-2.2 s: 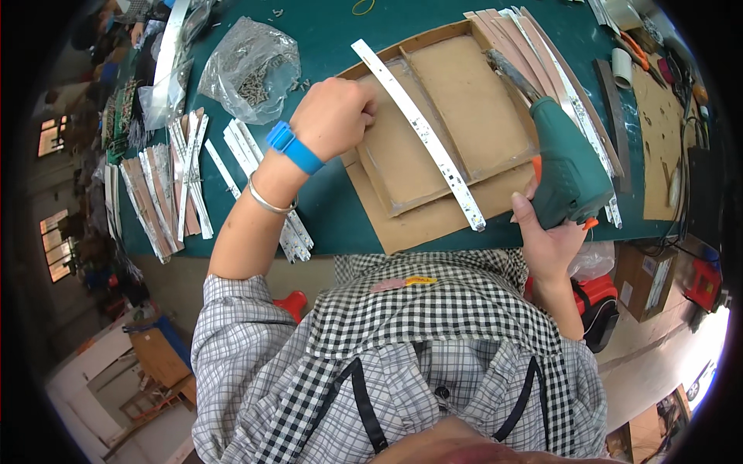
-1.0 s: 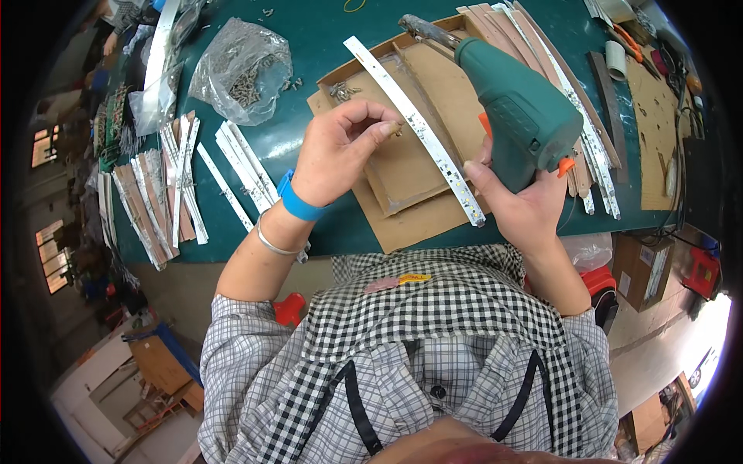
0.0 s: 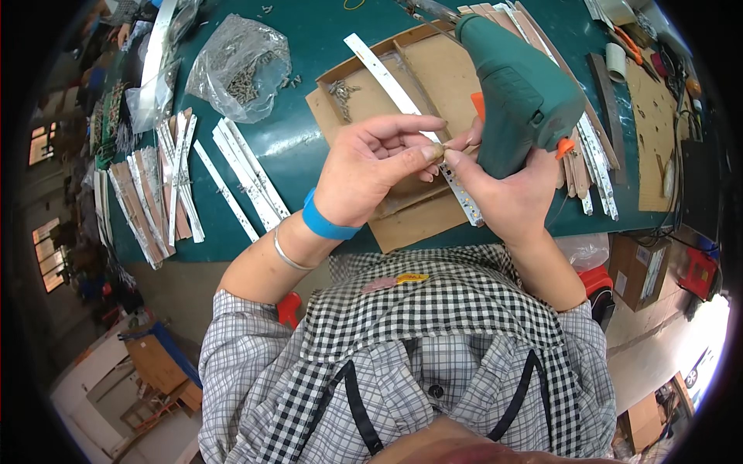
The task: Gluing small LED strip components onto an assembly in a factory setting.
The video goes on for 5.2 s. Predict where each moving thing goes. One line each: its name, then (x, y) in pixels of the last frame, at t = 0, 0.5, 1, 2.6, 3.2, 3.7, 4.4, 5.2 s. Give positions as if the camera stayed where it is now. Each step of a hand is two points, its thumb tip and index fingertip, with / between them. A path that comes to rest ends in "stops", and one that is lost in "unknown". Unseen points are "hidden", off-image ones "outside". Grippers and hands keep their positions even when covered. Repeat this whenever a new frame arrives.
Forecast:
green soldering gun: (518, 87) (529, 88) (545, 98) (554, 117) (570, 120) (557, 123) (564, 128) (555, 158)
small metal component: (442, 152) (446, 155) (450, 160) (452, 161) (460, 173) (402, 116) (402, 118) (408, 112)
left hand: (431, 149)/(439, 137) (430, 166)/(436, 145) (436, 172)/(442, 148) (437, 161)/(439, 146) (449, 183)/(452, 169) (390, 118)/(389, 110) (390, 119)/(391, 110) (396, 116)/(396, 109)
right hand: (454, 152)/(469, 133) (458, 161)/(487, 99) (459, 169)/(498, 99) (461, 172)/(483, 136) (460, 180)/(503, 108) (489, 171)/(512, 132) (495, 179)/(525, 125) (515, 218)/(535, 167)

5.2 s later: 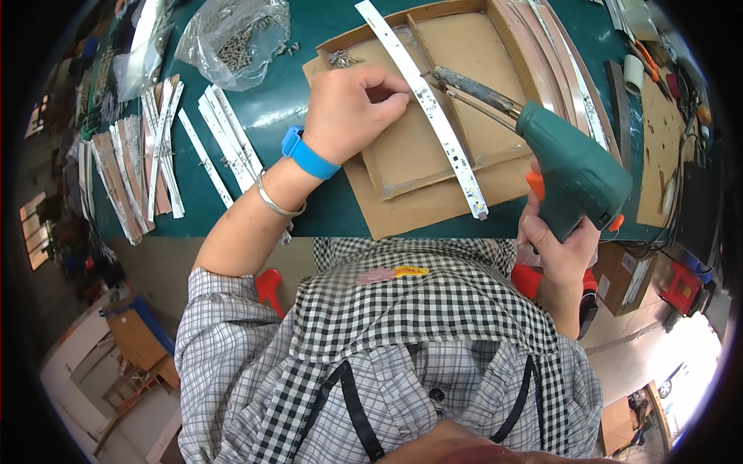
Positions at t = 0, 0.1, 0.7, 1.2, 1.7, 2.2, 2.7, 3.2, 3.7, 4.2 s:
green soldering gun: (569, 160) (565, 157) (553, 152) (550, 147) (610, 139) (618, 140) (570, 120) (610, 129) (659, 163) (635, 143)
white LED strip: (432, 107) (432, 107) (432, 107) (432, 107) (432, 107) (432, 107) (432, 107) (426, 93) (335, 108) (203, 166)
white LED strip: hidden hidden hidden hidden hidden hidden hidden hidden (570, 55) (534, 57)
left hand: (400, 94)/(401, 87) (399, 94)/(400, 86) (403, 93)/(402, 86) (402, 92)/(401, 85) (403, 92)/(400, 85) (395, 93)/(396, 86) (398, 96)/(397, 83) (461, 196)/(462, 185) (394, 239)/(386, 227) (236, 211)/(247, 199)
right hand: (521, 216)/(546, 166) (518, 218)/(542, 167) (515, 212)/(532, 169) (512, 208)/(529, 168) (558, 204)/(572, 147) (571, 173)/(601, 152) (561, 159)/(589, 127) (587, 158)/(607, 142) (591, 166)/(625, 150) (564, 157)/(605, 127)

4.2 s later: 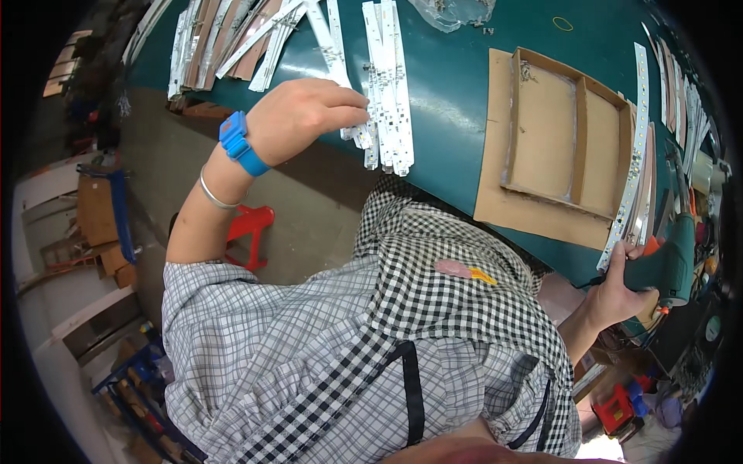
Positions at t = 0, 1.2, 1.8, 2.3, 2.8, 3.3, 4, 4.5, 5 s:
green soldering gun: (671, 261) (628, 199) (580, 143) (589, 211) (606, 213) (623, 219) (640, 222) (625, 210) (603, 217)
white LED strip: (332, 56) (377, 70) hidden hidden hidden hidden hidden hidden hidden
white LED strip: (637, 160) (574, 141) (533, 108) (571, 141) stops
small metal component: hidden hidden hidden hidden hidden (556, 203) (568, 211) (546, 120) (541, 115)
left hand: (338, 117)/(359, 114) (363, 146)/(371, 136) (475, 105)/(482, 97) (489, 113)/(486, 109) (494, 114)/(500, 113) (551, 195)/(558, 190) (558, 212)/(562, 200) (538, 116)/(537, 112) (535, 109)/(536, 103)
right hand: (621, 242)/(656, 238) (577, 203)/(597, 200) (535, 173)/(556, 161) (544, 221)/(586, 206) (558, 221)/(590, 207) (560, 216)/(579, 210) (577, 214)/(588, 214) (564, 210)/(572, 206) (552, 223)/(563, 220)

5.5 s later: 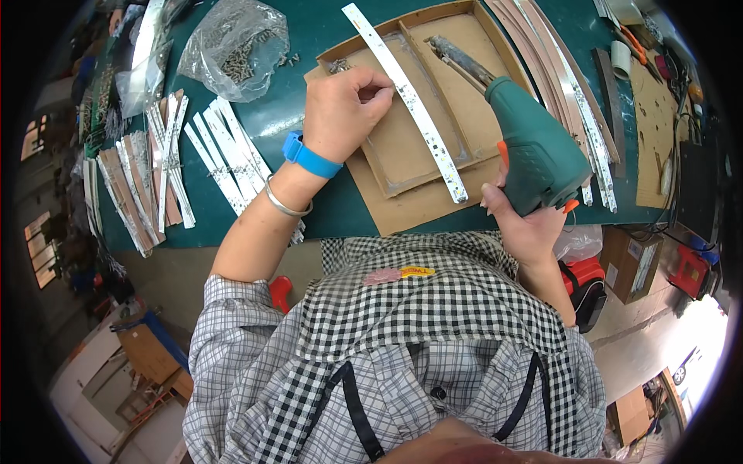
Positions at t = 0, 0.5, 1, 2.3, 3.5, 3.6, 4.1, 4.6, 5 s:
green soldering gun: (535, 142) (529, 141) (524, 138) (616, 146) (608, 128) (580, 126) (520, 140) (561, 161) (568, 149)
white LED strip: hidden hidden hidden hidden (485, 68) (456, 77) (417, 102) (422, 110) (422, 110)
left hand: (387, 89)/(387, 81) (389, 91)/(389, 83) (389, 90)/(387, 83) (385, 93)/(384, 80) (302, 243)/(315, 227) (294, 231)/(306, 217) (292, 234)/(304, 215) (342, 95)/(334, 94) (362, 93)/(358, 90)
right hand: (484, 189)/(505, 152) (489, 198)/(504, 158) (489, 196)/(500, 172) (561, 186)/(584, 142) (543, 158)/(566, 141) (517, 164)/(537, 141) (471, 177)/(489, 165) (505, 189)/(531, 166) (510, 179)/(540, 150)

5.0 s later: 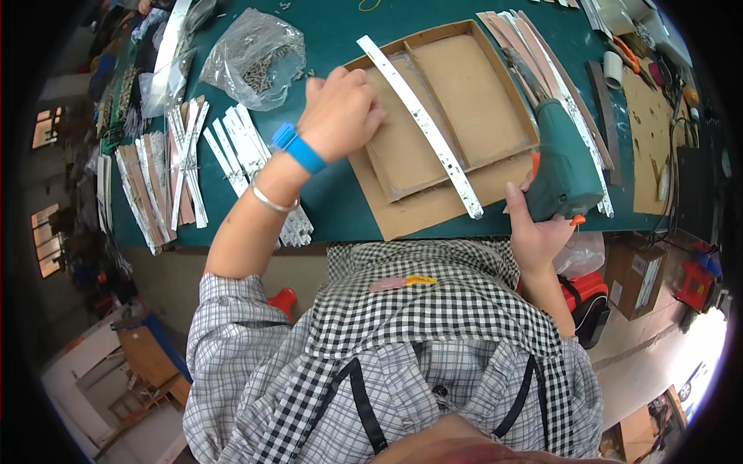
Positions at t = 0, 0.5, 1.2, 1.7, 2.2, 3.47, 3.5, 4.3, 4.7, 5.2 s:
green soldering gun: (563, 157) (554, 163) (557, 127) (508, 145) (515, 146) (583, 136) (584, 137) (597, 135) (608, 132) (632, 153)
white LED strip: (427, 124) (427, 124) (427, 124) (426, 126) (427, 127) (432, 125) (432, 125) (423, 122) (335, 131) (252, 179)
small metal component: hidden (468, 173) (444, 155) (410, 112) (412, 115) (414, 112) (414, 112) hidden hidden hidden
left hand: (372, 108)/(369, 106) (463, 160)/(474, 175) (431, 157)/(433, 148) (400, 113)/(399, 107) (403, 117)/(401, 109) (406, 115)/(405, 108) (406, 115)/(405, 108) (460, 208)/(478, 197) (382, 258)/(385, 245) (290, 234)/(303, 228)
right hand: (509, 187)/(536, 159) (471, 184)/(489, 169) (475, 177)/(507, 139) (465, 196)/(483, 168) (474, 194)/(494, 160) (548, 201)/(553, 152) (552, 201)/(558, 151) (571, 162)/(604, 144) (578, 162)/(603, 146) (584, 162)/(604, 154)

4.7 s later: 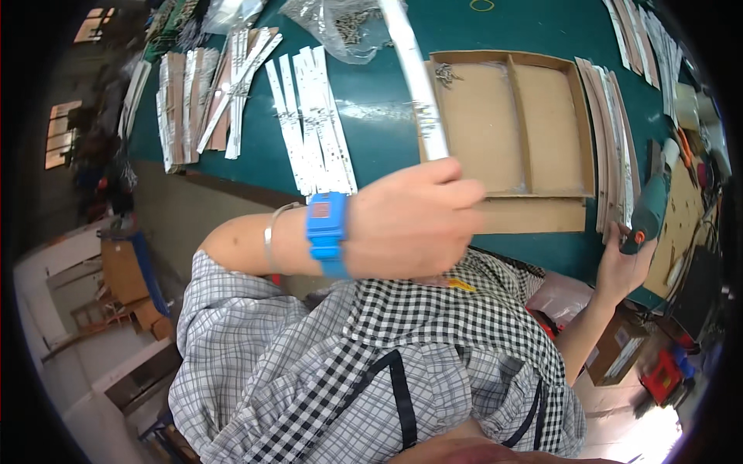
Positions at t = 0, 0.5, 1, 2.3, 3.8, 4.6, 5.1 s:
green soldering gun: (650, 209) (665, 236) (667, 253) (584, 214) (583, 213) (580, 212) (600, 217)
white LED strip: (427, 110) (313, 125) hidden hidden hidden hidden hidden
white LED strip: hidden (630, 148) (620, 178) (508, 136) stops
left hand: (433, 252)/(440, 239) (334, 195)/(349, 194) (329, 192)/(351, 189) (490, 114)/(491, 108) (491, 117)/(496, 112) (492, 121)/(497, 117) (493, 124)/(496, 117)
right hand: (616, 225)/(641, 219) (623, 227)/(642, 226) (633, 232)/(647, 239) (531, 224)/(543, 219) (530, 227)/(542, 217) (528, 226)/(541, 216) (556, 255)/(582, 220)

